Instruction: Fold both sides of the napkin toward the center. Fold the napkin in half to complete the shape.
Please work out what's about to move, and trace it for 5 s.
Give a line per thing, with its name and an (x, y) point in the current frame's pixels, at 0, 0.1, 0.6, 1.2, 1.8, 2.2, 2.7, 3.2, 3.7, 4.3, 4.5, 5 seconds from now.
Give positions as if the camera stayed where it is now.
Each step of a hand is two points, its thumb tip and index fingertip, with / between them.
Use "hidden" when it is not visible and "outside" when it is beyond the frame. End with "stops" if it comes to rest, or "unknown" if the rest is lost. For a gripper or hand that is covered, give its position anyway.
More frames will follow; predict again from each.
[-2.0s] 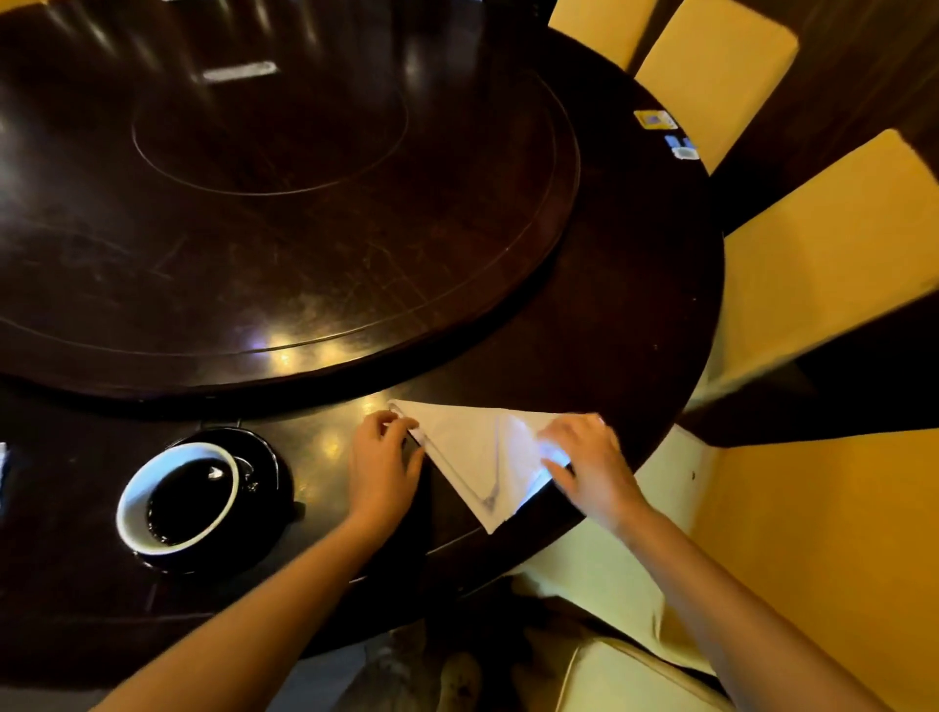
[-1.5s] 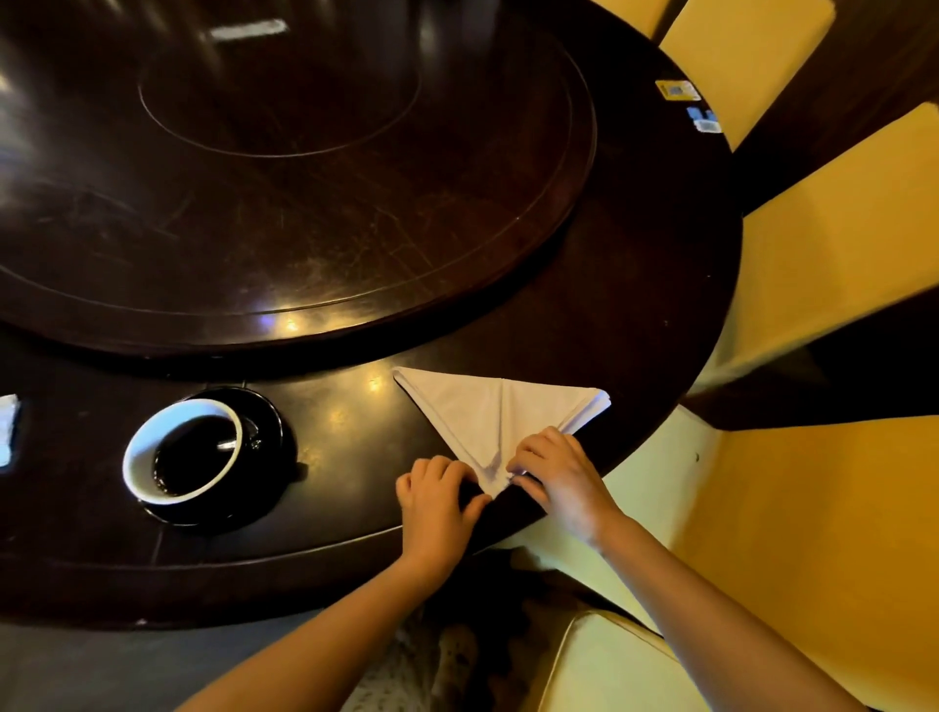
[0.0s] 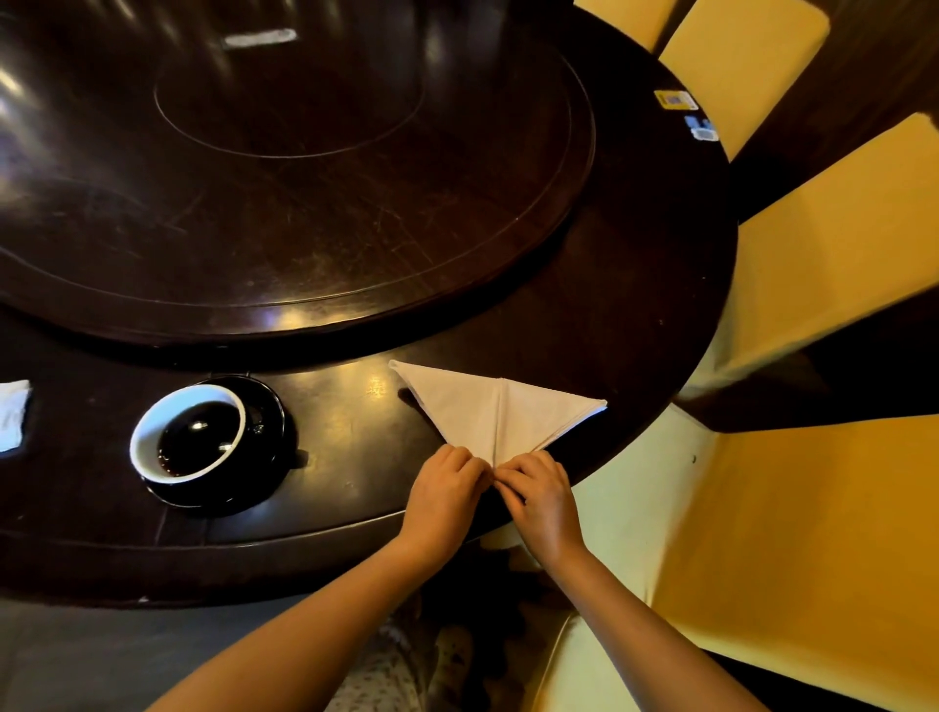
white cloth napkin: (497, 415) (499, 415) (499, 416) (496, 416) (500, 426) (507, 438) (494, 406) (458, 400) (479, 404) (487, 420) (488, 417) (500, 385)
left hand: (485, 481)/(484, 476) (491, 486)/(489, 479) (492, 494)/(490, 483) (490, 508)/(486, 496) (469, 516)/(472, 486) (456, 505)/(462, 486) (461, 480)/(455, 477) (451, 458)/(447, 451) (449, 455)/(450, 451) (453, 465)/(446, 477) (454, 455)/(445, 466) (455, 464)/(443, 473)
right hand: (493, 485)/(490, 475) (494, 485)/(491, 474) (504, 488)/(494, 476) (518, 424)/(531, 383) (593, 457)/(583, 424) (600, 510)/(585, 477) (503, 355)/(506, 364) (433, 335)/(435, 348) (491, 383)/(484, 384) (497, 383)/(501, 393) (504, 373)/(506, 380) (450, 435)/(433, 396)

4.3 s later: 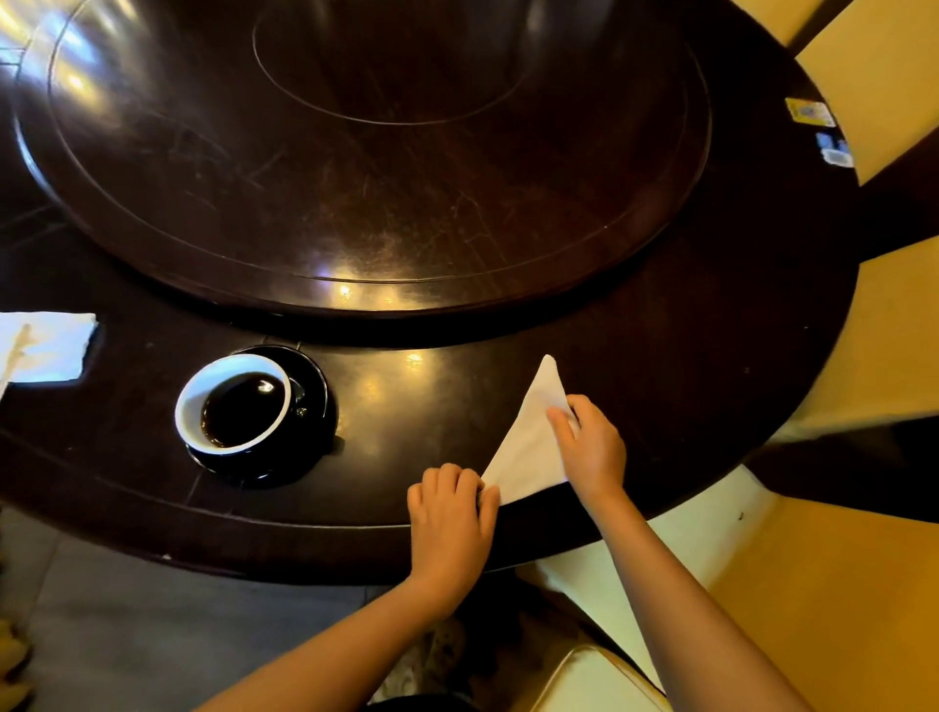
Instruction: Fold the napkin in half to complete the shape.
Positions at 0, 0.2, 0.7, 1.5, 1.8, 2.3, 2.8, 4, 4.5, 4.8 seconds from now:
white cloth napkin: (534, 445) (535, 441) (556, 409) (540, 441) (545, 402) (534, 437) (544, 428) (583, 448) (518, 441) (534, 438)
left hand: (490, 486)/(481, 496) (492, 475)/(481, 484) (491, 484)/(478, 492) (489, 477)/(475, 491) (488, 479)/(475, 491) (487, 478)/(474, 490) (531, 517)/(527, 474) (557, 454)/(552, 479) (483, 451)/(479, 474) (489, 453)/(482, 477)
right hand: (552, 407)/(554, 417) (562, 396)/(561, 403) (492, 453)/(481, 407) (548, 361)/(571, 329) (514, 434)/(521, 387) (557, 425)/(569, 381) (557, 420)/(559, 407) (613, 335)/(601, 385) (539, 426)/(552, 384) (586, 428)/(601, 391)

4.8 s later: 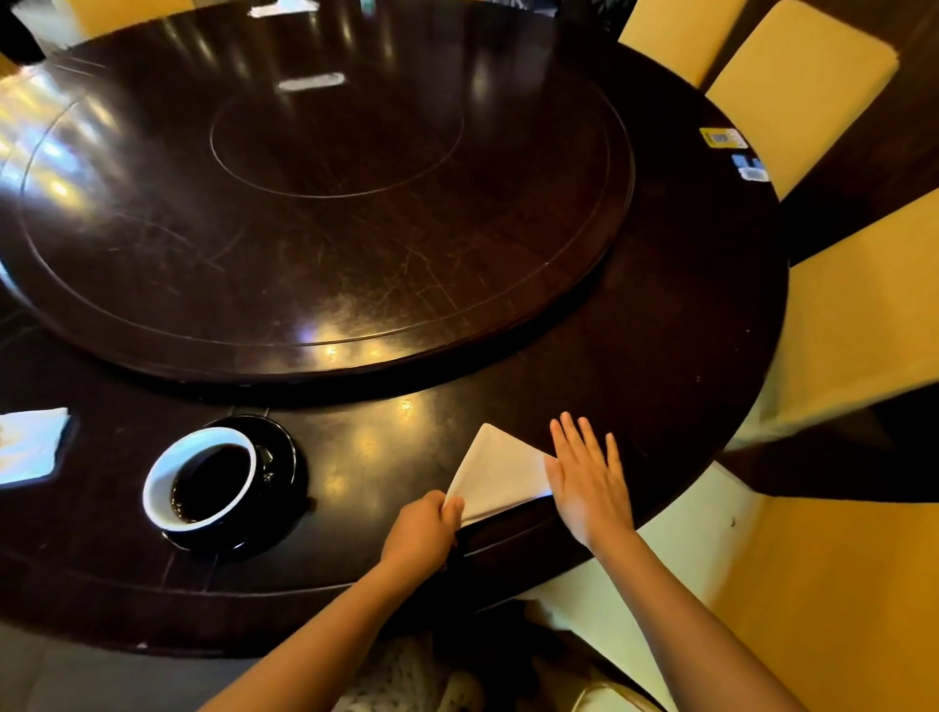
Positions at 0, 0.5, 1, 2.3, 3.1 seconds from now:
white cloth napkin: (500, 473) (510, 467) (448, 491) (363, 473) (362, 477)
left hand: (457, 493)/(454, 518) (489, 466)/(482, 467) (409, 533)/(415, 540) (343, 556)/(337, 538) (346, 573)/(333, 584)
right hand: (549, 456)/(560, 418) (542, 458)/(539, 414) (472, 471)/(462, 469) (400, 436)/(389, 427) (347, 415)/(360, 420)

